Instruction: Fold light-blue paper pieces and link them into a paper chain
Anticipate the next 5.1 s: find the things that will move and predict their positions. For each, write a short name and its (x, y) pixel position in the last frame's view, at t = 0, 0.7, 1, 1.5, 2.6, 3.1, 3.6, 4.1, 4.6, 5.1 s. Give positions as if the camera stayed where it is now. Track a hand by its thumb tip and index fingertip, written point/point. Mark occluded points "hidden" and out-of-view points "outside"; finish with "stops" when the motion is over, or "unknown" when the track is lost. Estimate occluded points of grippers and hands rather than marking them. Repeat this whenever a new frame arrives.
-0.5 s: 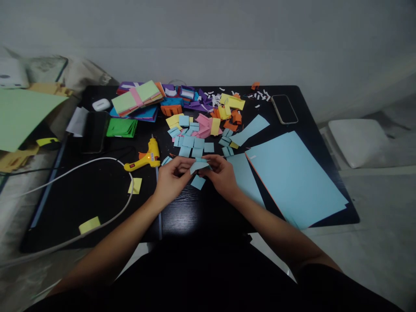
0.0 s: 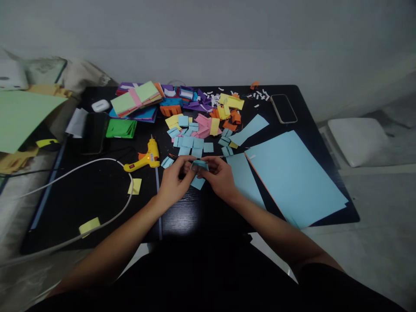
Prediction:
left hand: (195, 168)/(197, 161) (194, 168)/(195, 161) (194, 167)/(193, 163) (189, 177)/(197, 170) (195, 168)/(194, 168) (193, 166)/(191, 167) (191, 163)/(189, 165) (196, 169)/(194, 162) (195, 166)/(197, 165) (195, 167)/(197, 167)

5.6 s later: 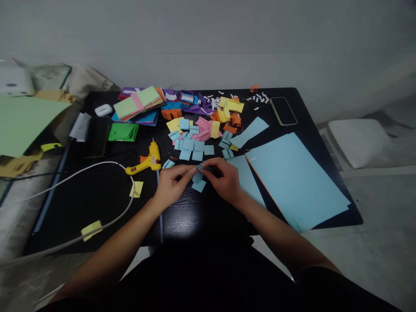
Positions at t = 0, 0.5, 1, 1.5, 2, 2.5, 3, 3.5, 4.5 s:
left hand: (196, 170)/(200, 169) (197, 171)/(199, 168) (196, 172)/(197, 164) (196, 171)/(195, 162) (196, 171)/(192, 160) (197, 172)/(194, 165) (198, 173)/(196, 172) stops
right hand: (200, 169)/(202, 168) (200, 169)/(203, 167) (198, 169)/(206, 163) (199, 170)/(202, 160) (197, 177)/(200, 169) (196, 179)/(197, 174) (196, 177)/(198, 171) (199, 171)/(199, 168) (196, 173)/(198, 169)

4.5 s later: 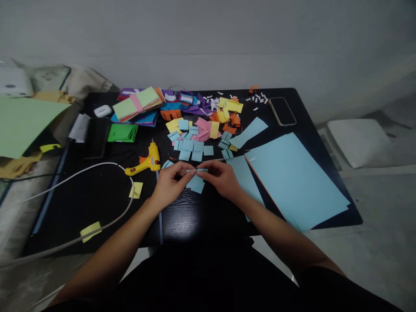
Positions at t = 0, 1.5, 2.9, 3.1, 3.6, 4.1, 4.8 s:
light-blue folded paper strip: (196, 175) (194, 164) (198, 173) (198, 174) (200, 172) (198, 169) (198, 169)
right hand: (195, 174)/(197, 169) (200, 169)/(202, 159) (196, 173)/(198, 171) (197, 171)/(198, 172) (197, 171)/(198, 169) (198, 175)/(198, 165) (197, 174)/(202, 167)

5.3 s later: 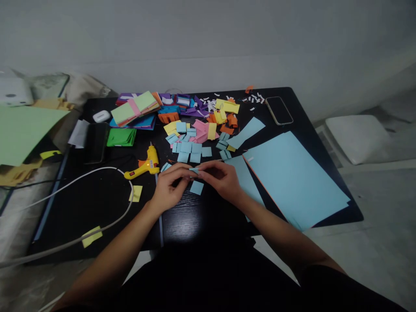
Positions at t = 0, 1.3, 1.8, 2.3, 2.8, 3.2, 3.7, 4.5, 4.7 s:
light-blue folded paper strip: (194, 171) (195, 171) (196, 172) (197, 174) (197, 173) (197, 173) (196, 172) (202, 164) (205, 165)
left hand: (190, 175)/(196, 178) (195, 174)/(194, 168) (195, 173)/(196, 172) (195, 173)/(196, 173) (195, 173)/(195, 173) (195, 172)/(195, 171) (192, 171)/(195, 172) (196, 175)/(191, 162) (197, 177)/(195, 165)
right hand: (200, 173)/(199, 170) (197, 173)/(198, 170) (197, 173)/(197, 171) (198, 170)/(196, 171) (197, 171)/(197, 172) (197, 170)/(197, 172) (197, 169)/(197, 171) (203, 164)/(207, 154) (210, 157)/(214, 150)

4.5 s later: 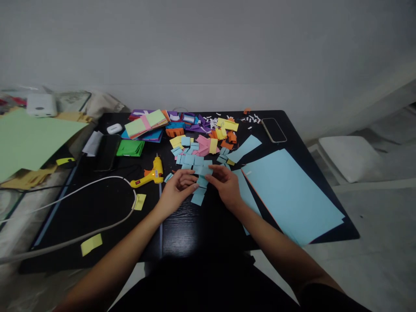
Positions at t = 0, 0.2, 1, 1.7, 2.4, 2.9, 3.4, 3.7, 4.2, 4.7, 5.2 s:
light-blue folded paper strip: (203, 176) (207, 177) (209, 175) (204, 174) (199, 179) (198, 180) (197, 186) (201, 190) (197, 192) (200, 190) (199, 187)
small light-blue paper square: (198, 198) (198, 198) (198, 198) (198, 198) (198, 198) (198, 198) (198, 198) (195, 201) (186, 209) stops
left hand: (198, 185)/(194, 174) (199, 188)/(198, 177) (198, 185)/(198, 179) (196, 181)/(191, 179) (192, 182)/(193, 182) (192, 185)/(194, 184) (192, 188)/(196, 190) (194, 187)/(199, 184) (191, 187)/(193, 188) (196, 188)/(193, 185) (193, 182)/(189, 182)
right hand: (205, 176)/(208, 167) (211, 170)/(216, 163) (221, 161)/(225, 158) (220, 162)/(223, 160) (201, 184)/(200, 169) (203, 181)/(201, 180) (202, 186)/(196, 182) (200, 187)/(200, 182) (197, 190)/(200, 183) (202, 192)/(204, 185) (199, 189)/(204, 175)

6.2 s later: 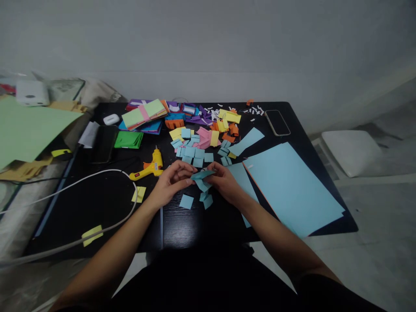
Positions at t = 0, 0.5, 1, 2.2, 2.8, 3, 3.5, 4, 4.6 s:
light-blue folded paper strip: (203, 183) (201, 179) (202, 185) (200, 185) (189, 170) (190, 171) (188, 167) (187, 163) (182, 169)
left hand: (194, 180)/(192, 172) (199, 178)/(193, 176) (199, 180)/(196, 175) (201, 178)/(196, 179) (187, 164)/(182, 166) (188, 164)/(182, 166) (181, 163)/(177, 163) (198, 177)/(192, 169) (196, 174)/(192, 172)
right hand: (202, 178)/(209, 173) (201, 178)/(202, 174) (200, 179)/(202, 176) (198, 178)/(201, 174) (200, 181)/(200, 168) (196, 183)/(197, 174) (203, 174)/(204, 166) (204, 178)/(204, 166) (199, 177)/(203, 171)

